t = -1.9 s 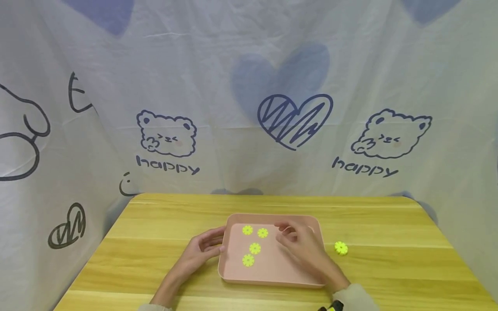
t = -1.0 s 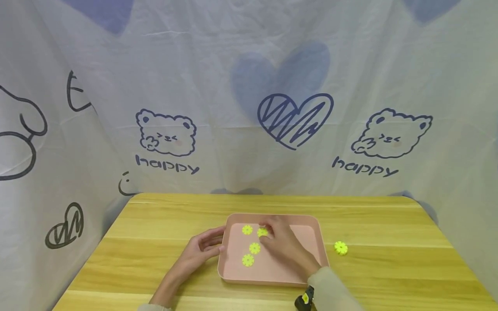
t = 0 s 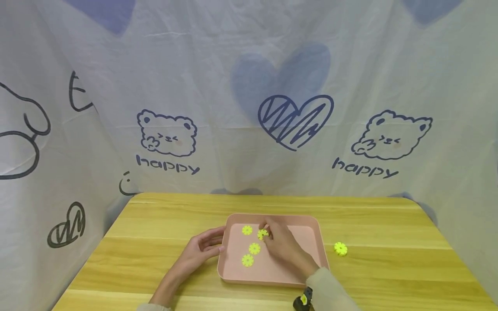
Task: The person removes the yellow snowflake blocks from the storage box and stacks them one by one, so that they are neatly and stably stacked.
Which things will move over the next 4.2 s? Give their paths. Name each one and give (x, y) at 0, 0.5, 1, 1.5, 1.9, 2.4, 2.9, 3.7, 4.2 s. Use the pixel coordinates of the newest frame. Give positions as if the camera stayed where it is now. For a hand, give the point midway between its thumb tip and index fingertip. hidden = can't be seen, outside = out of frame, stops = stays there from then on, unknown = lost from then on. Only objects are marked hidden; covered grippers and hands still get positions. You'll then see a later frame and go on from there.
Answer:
yellow snowflake block: (262, 234) (265, 231) (270, 232) (277, 232) (281, 231) (287, 235) (293, 236) (303, 238) (316, 234)
right hand: (260, 228) (262, 225) (267, 226) (274, 225) (277, 227) (283, 231) (288, 232) (298, 234) (309, 230)

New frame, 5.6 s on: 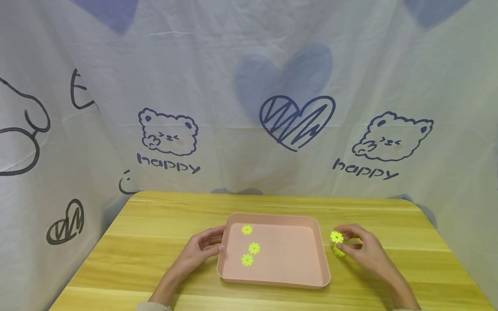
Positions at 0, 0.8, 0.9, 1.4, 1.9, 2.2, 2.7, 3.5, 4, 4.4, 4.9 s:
yellow snowflake block: (337, 237) (341, 247) stops
right hand: (329, 232) (333, 242) (333, 243) (332, 244) (332, 244) (332, 244) (332, 238) (317, 231) (300, 233) (288, 237) (277, 234)

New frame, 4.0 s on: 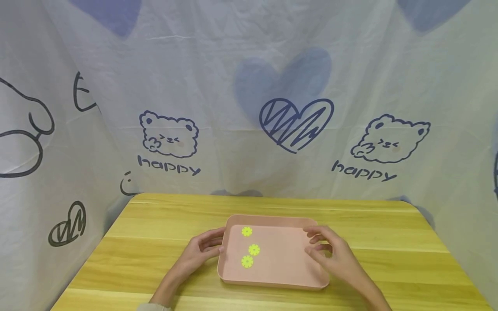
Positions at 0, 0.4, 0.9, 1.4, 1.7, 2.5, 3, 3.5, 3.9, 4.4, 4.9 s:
yellow snowflake block: (254, 251) (254, 251) (254, 251) (254, 251) (254, 251) (258, 249) (272, 246) (288, 243) (302, 241) (316, 239) (328, 239)
right hand: (299, 234) (288, 238) (277, 235) (261, 239) (256, 241) (259, 241) (270, 239) (284, 238) (297, 237) (309, 235) (320, 236)

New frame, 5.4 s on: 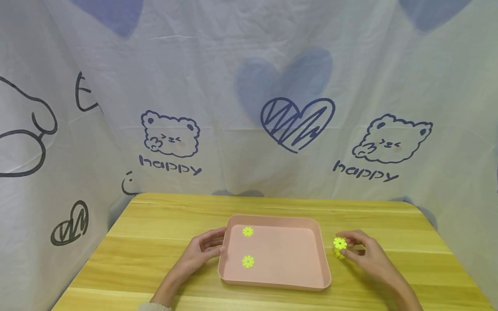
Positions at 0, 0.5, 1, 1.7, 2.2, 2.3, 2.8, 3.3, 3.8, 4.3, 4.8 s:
right hand: (331, 238) (334, 242) (333, 244) (332, 243) (330, 237) (328, 236) (307, 237) (279, 244) (259, 248) (249, 253) (247, 258)

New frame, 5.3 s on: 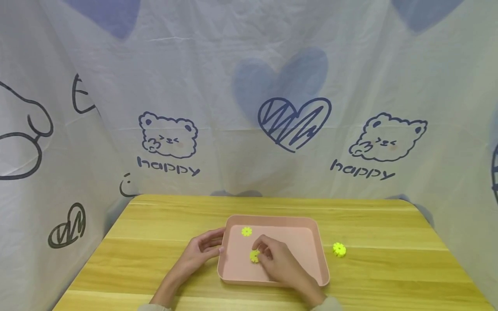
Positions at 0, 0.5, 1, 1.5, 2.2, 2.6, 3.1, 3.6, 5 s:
yellow snowflake block: (255, 257) (267, 248) (277, 247) (289, 246) (303, 247) (311, 245) (326, 239) (336, 238) (339, 248)
right hand: (255, 248) (266, 242) (274, 239) (287, 239) (299, 243) (305, 241) (319, 236) (328, 233) (331, 242)

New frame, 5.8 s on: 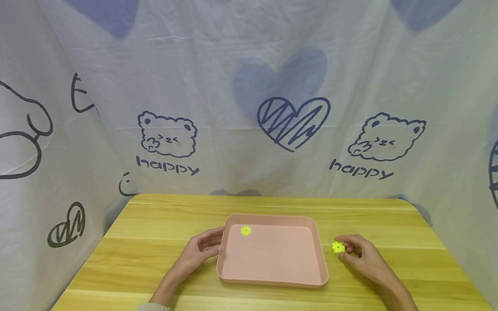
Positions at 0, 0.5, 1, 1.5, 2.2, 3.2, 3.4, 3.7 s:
right hand: (330, 241) (329, 234) (312, 230) (284, 228) (252, 224) (244, 231) (244, 232) (249, 230)

